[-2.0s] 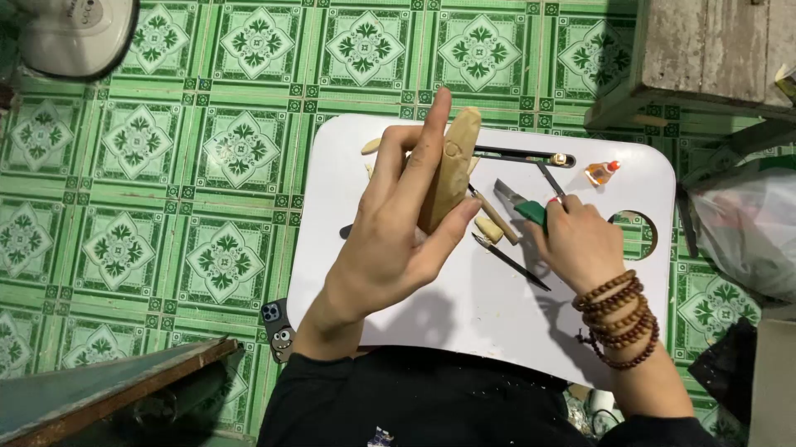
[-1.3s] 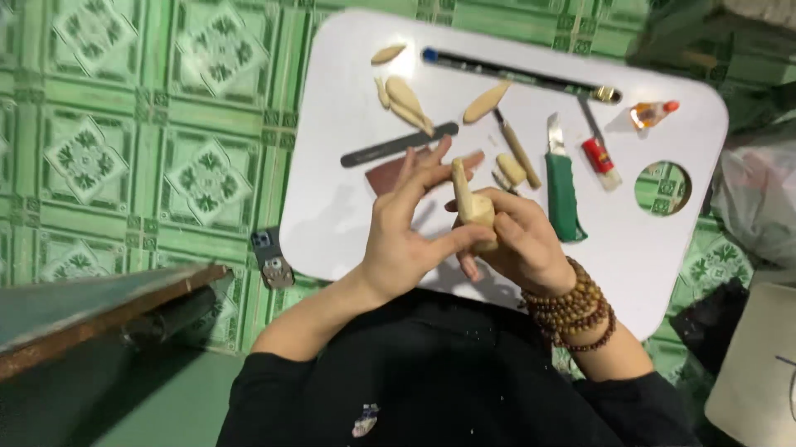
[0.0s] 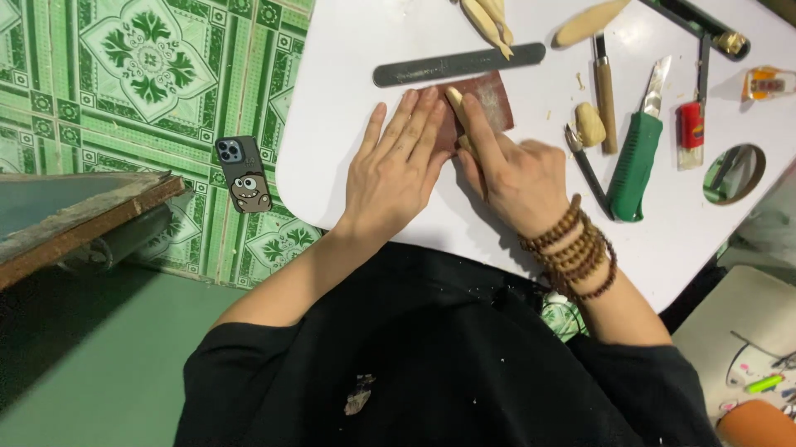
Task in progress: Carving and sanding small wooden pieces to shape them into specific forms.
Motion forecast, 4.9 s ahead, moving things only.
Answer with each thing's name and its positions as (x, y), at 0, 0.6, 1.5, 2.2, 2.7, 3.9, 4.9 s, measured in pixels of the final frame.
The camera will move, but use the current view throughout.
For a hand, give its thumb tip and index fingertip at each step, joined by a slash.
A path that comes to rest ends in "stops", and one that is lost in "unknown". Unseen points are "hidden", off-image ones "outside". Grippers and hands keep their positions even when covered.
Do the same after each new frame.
large pale wooden carving: (465, 124) (481, 149) (473, 121) (484, 130) (476, 123) (470, 121) (474, 129)
right hand: (464, 151)/(462, 96) (477, 167)/(485, 123) (466, 139)/(477, 93) (474, 148)/(488, 99) (471, 140)/(481, 93) (464, 134)/(473, 93) (461, 147)/(477, 98)

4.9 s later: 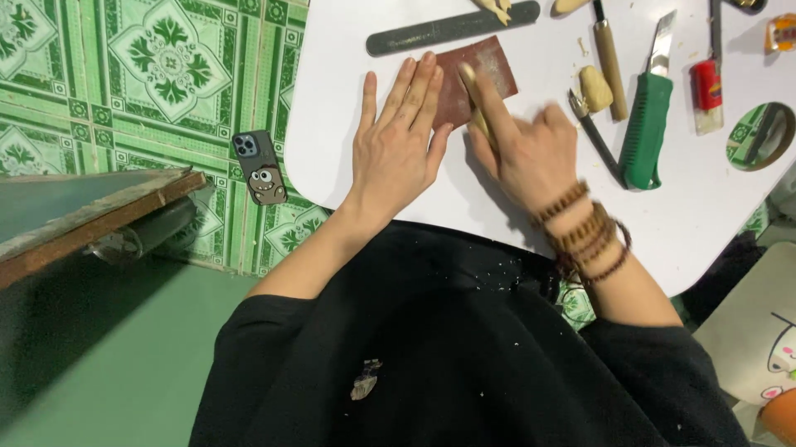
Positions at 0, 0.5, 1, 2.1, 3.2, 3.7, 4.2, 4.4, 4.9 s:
large pale wooden carving: (478, 104) (463, 103) (486, 132) (539, 156) (490, 131) (487, 108) (495, 126) (486, 111) (494, 126)
right hand: (466, 124)/(478, 72) (458, 119)/(465, 69) (471, 147)/(484, 99) (517, 177)/(525, 130) (466, 142)/(467, 90) (461, 113)/(461, 62) (464, 134)/(467, 85) (475, 113)/(461, 65) (471, 128)/(467, 85)

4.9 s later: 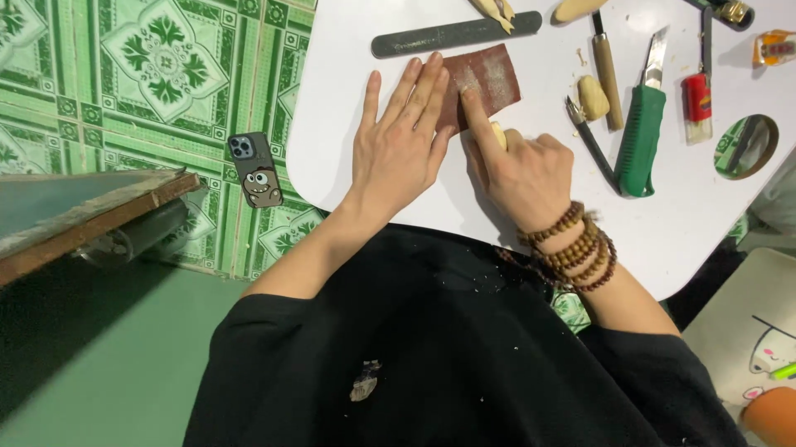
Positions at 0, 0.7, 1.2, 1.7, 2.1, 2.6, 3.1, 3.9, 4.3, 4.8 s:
large pale wooden carving: (495, 133) (493, 127) (507, 145) (554, 223) (540, 228) (518, 219) (485, 115) (489, 123) (459, 111) (450, 107)
reddish-brown sandpaper: (475, 88) (476, 90) (475, 85) (473, 88) (474, 89) (476, 88) (462, 106) (463, 113) (461, 108) (461, 103)
left hand: (452, 127)/(444, 68) (454, 128)/(445, 70) (453, 126)/(443, 67) (450, 127)/(443, 70) (452, 127)/(444, 70) (452, 127)/(445, 71) (444, 139)/(448, 79) (451, 144)/(451, 83) stops
right hand: (472, 135)/(471, 93) (486, 123)/(472, 83) (477, 148)/(478, 105) (578, 260)/(545, 203) (546, 269)/(515, 217) (536, 237)/(514, 201) (487, 136)/(489, 84) (493, 134)/(519, 124) (458, 121)/(489, 112) (449, 117)/(482, 111)

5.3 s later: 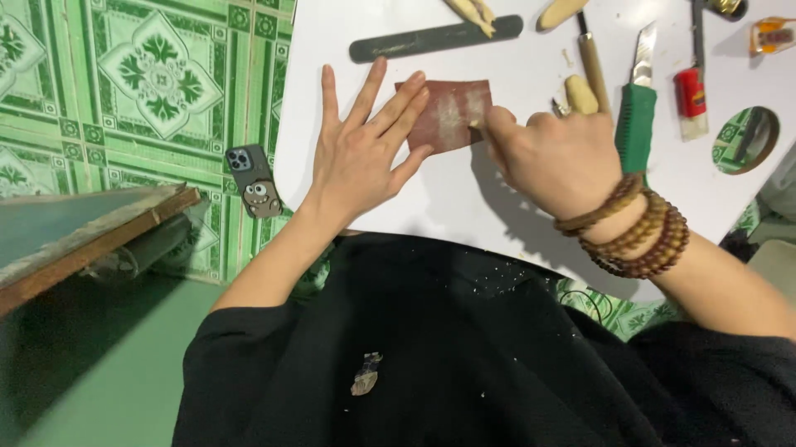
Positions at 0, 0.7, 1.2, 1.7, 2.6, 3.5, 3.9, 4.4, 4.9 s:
large pale wooden carving: (479, 125) (519, 217) (459, 120) (478, 145) (497, 136) (578, 262) (579, 223) (579, 221) (569, 203)
reddish-brown sandpaper: (445, 115) (448, 116) (439, 116) (442, 115) (442, 115) (543, 147) stops
left hand: (434, 146)/(429, 86) (433, 147)/(428, 86) (434, 149)/(429, 85) (433, 145)/(431, 83) (432, 146)/(430, 80) (575, 282)/(605, 243) (598, 234)/(627, 193) (574, 217)/(606, 200) (569, 191)/(614, 169)
right hand: (479, 130)/(517, 130) (524, 194)/(480, 220) (455, 134)/(459, 93) (464, 144)/(453, 110) (493, 148)/(482, 112) (539, 277)/(560, 236) (544, 249)/(561, 196) (579, 256)/(579, 191) (612, 131)/(662, 95)

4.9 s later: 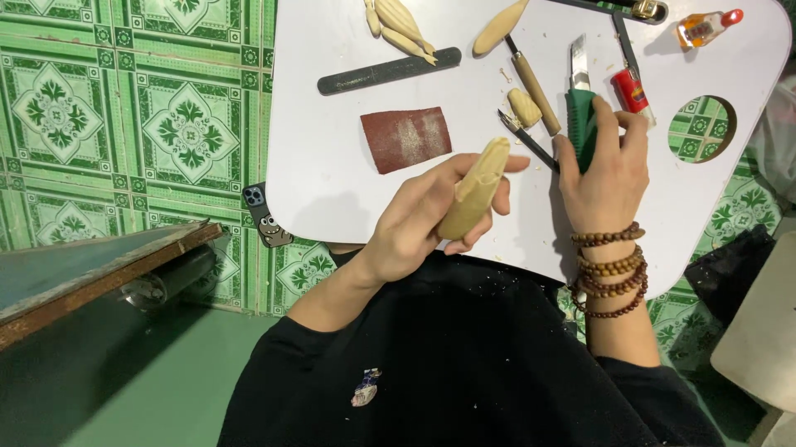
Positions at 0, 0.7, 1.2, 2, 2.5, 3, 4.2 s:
large pale wooden carving: (474, 191) (513, 143) (645, 21) (645, 12) (617, 26) outside (651, 17)
green utility knife: (581, 119) (674, 143) (614, 133) (622, 127) (635, 91) (604, 107) (651, 99)
left hand: (454, 177)/(521, 162) (530, 235)/(534, 98) (631, 176)/outside (619, 172)/outside (616, 133)/outside (611, 134)/outside (664, 130)/outside
right hand: (562, 136)/(598, 100) (690, 167)/(674, 138) (603, 180)/(658, 52) (604, 171)/(669, 43) (609, 140)/(683, 4) (586, 148)/(638, 65) (630, 139)/(681, 68)

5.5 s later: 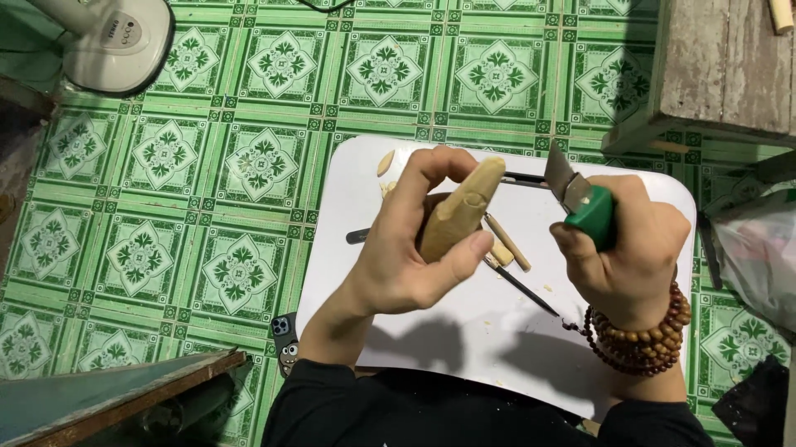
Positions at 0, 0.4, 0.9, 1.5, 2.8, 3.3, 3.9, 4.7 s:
large pale wooden carving: (460, 209) (470, 201) (481, 216) (477, 233) (470, 233) (478, 241) (492, 228) (479, 217)
green utility knife: (588, 207) (556, 223) (544, 243) (546, 253) (554, 247) (552, 256) (551, 255) (562, 239)
left hand: (484, 238)/(475, 172) (482, 222)/(495, 161) (517, 259)/(489, 193) (511, 272)/(485, 229) (518, 292)/(504, 207) (516, 273)/(480, 242) (520, 272)/(486, 220) (520, 258)/(489, 200)
right hand: (565, 232)/(584, 194) (535, 245)/(557, 206) (536, 262)/(554, 230) (537, 276)/(551, 225) (542, 270)/(554, 219) (545, 267)/(564, 223) (540, 277)/(561, 222) (551, 262)/(567, 212)

